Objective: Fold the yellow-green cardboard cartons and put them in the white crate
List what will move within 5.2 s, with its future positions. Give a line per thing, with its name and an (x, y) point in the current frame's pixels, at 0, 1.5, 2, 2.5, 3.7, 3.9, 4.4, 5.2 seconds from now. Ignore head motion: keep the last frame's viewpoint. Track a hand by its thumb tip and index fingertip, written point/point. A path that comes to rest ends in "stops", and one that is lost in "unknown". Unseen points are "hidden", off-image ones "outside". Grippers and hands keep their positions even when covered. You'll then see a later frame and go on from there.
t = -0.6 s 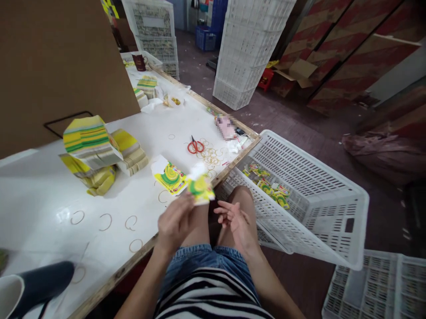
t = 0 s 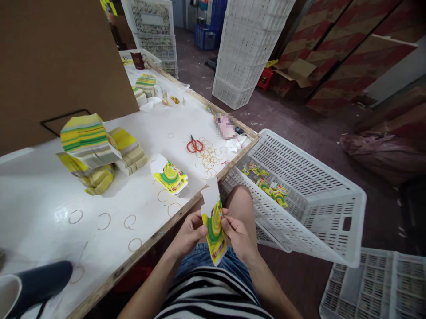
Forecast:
yellow-green cardboard carton: (214, 225) (221, 231) (220, 229) (226, 230) hidden hidden hidden hidden
yellow-green cardboard carton: (170, 175) (170, 175) (170, 175) (170, 175) (169, 176) (170, 175) (229, 198) (217, 216)
left hand: (209, 231)/(222, 220) (221, 228)/(219, 208) (221, 227)/(220, 208) (227, 228)/(225, 209) (177, 192)/(176, 186) (175, 195)/(180, 190) (217, 228)/(230, 223) (214, 225)/(223, 208)
right hand: (220, 220)/(209, 220) (236, 213)/(229, 204) (223, 220)/(224, 211) (228, 215)/(223, 207) (230, 206)/(225, 204) (236, 204)/(224, 205) (236, 208)/(230, 210) (224, 216)/(220, 215)

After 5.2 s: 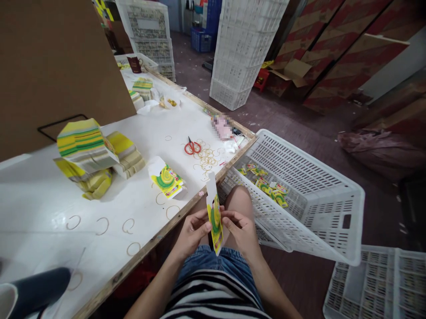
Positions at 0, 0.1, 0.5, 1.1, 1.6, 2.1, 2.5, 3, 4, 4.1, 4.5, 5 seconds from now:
yellow-green cardboard carton: (214, 218) (214, 218) (215, 216) (221, 223) (222, 228) (218, 227) (219, 226) (220, 229) hidden hidden hidden hidden
yellow-green cardboard carton: (166, 178) (166, 178) (166, 178) (166, 178) (166, 178) (166, 178) (166, 178) (166, 178) (166, 178) (166, 178) (167, 178) (212, 201)
left hand: (212, 227)/(221, 209) (212, 226)/(220, 208) (211, 213)/(217, 209) (217, 227)/(216, 204) (221, 233)/(210, 201) (214, 227)/(217, 208) (214, 228)/(218, 206) (217, 229)/(218, 206) (179, 201)/(167, 187) (184, 199)/(175, 185) (178, 194)/(176, 189) (198, 219)/(207, 217)
right hand: (221, 217)/(218, 216) (221, 219)/(219, 215) (221, 218)/(218, 219) (227, 217)/(225, 200) (229, 214)/(228, 198) (220, 224)/(220, 209) (223, 220)/(222, 207) (218, 222)/(219, 205) (233, 201)/(230, 198) (232, 201)/(228, 199) (227, 205)/(223, 203) (231, 205)/(218, 205)

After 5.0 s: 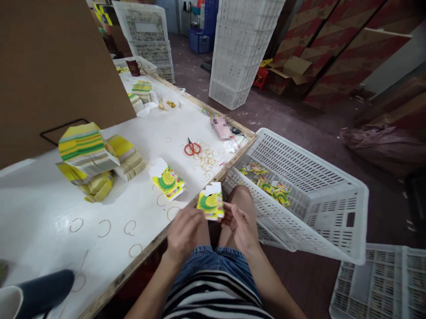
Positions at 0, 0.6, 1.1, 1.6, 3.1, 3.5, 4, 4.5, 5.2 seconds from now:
yellow-green cardboard carton: (210, 202) (211, 218) (211, 217) (214, 215) (218, 228) (217, 227) (216, 224) (215, 225) (302, 169)
left hand: (198, 221)/(207, 219) (207, 224)/(219, 209) (209, 213)/(212, 206) unknown
right hand: (231, 205)/(218, 206) (219, 218)/(219, 215) (218, 218)/(217, 222) (221, 217)/(223, 200) (222, 218)/(222, 208) (219, 222)/(224, 207) (221, 218)/(223, 209) (219, 218)/(222, 207) (262, 196)/(266, 193)

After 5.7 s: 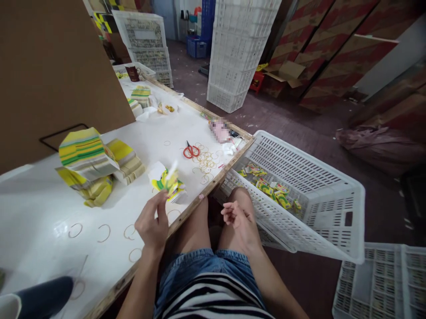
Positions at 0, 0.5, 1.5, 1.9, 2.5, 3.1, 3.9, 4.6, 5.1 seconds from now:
yellow-green cardboard carton: (166, 182) (215, 215) (215, 219) (221, 234) (220, 230) (223, 228) hidden hidden hidden
yellow-green cardboard carton: hidden (168, 182) (168, 182) (168, 182) (168, 182) (168, 182) (168, 183) (213, 222) (214, 222)
left hand: (169, 202)/(172, 196) (205, 220)/(205, 200) (216, 223)/(209, 200) (221, 234)/(217, 210) (221, 226)/(221, 208) (220, 220)/(217, 202) (179, 198)/(178, 193) (205, 222)/(211, 207) (212, 221)/(218, 213)
right hand: (235, 202)/(224, 205) (224, 214)/(224, 208) (220, 220)/(223, 202) (227, 216)/(223, 221) (222, 220)/(222, 209) (235, 209)/(233, 203) (224, 210)/(220, 210) (220, 222)/(222, 215) (219, 223)/(218, 222)

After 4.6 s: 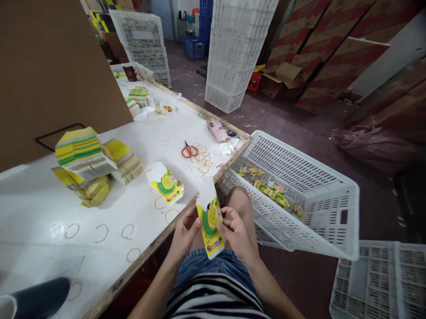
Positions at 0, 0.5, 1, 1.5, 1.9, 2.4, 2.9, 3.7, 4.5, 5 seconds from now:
yellow-green cardboard carton: (210, 222) (211, 221) (215, 218) (220, 231) (218, 229) (220, 231) (279, 176) hidden hidden hidden
yellow-green cardboard carton: (166, 184) (166, 184) (166, 184) (166, 184) (166, 184) (166, 184) (166, 184) (166, 184) (207, 215) (208, 213)
left hand: (203, 221)/(208, 207) (209, 221)/(216, 212) (213, 219)/(204, 202) (218, 231)/(213, 205) (216, 226)/(215, 211) (219, 226)/(216, 209) (176, 197)/(169, 184) (163, 202)/(168, 197) (205, 221)/(212, 206) (207, 220)/(213, 210)
right hand: (217, 222)/(220, 215) (217, 223)/(216, 221) (220, 218)/(223, 201) (227, 214)/(224, 206) (224, 220)/(219, 210) (223, 217)/(221, 209) (248, 201)/(249, 197) (223, 213)/(217, 213) (220, 216)/(218, 214) (218, 218)/(216, 218)

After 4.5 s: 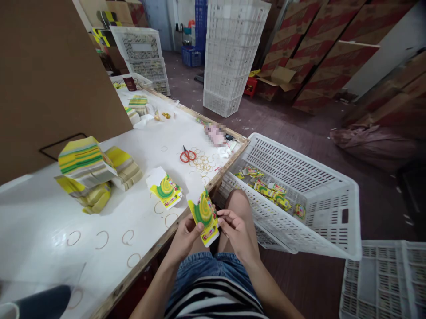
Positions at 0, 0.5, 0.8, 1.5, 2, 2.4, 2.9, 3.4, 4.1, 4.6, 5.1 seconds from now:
yellow-green cardboard carton: (204, 217) (205, 215) (205, 217) (201, 219) (210, 211) (210, 213) (212, 218) (215, 232) (216, 237) (215, 232) (217, 233)
left hand: (203, 223)/(210, 209) (205, 223)/(211, 212) (204, 217)/(208, 212) (199, 213)/(200, 207) (208, 220)/(199, 204) (208, 223)/(199, 201) (210, 227)/(202, 200) (212, 235)/(209, 214) (215, 235)/(213, 213) (213, 230)/(213, 211) (216, 229)/(213, 211)
right hand: (218, 218)/(216, 217) (216, 220)/(215, 221) (214, 220)/(215, 225) (211, 225)/(210, 227) (219, 220)/(221, 206) (217, 223)/(220, 204) (216, 223)/(220, 201) (219, 222)/(218, 215) (225, 216)/(220, 208) (219, 222)/(219, 213) (222, 218)/(219, 209)

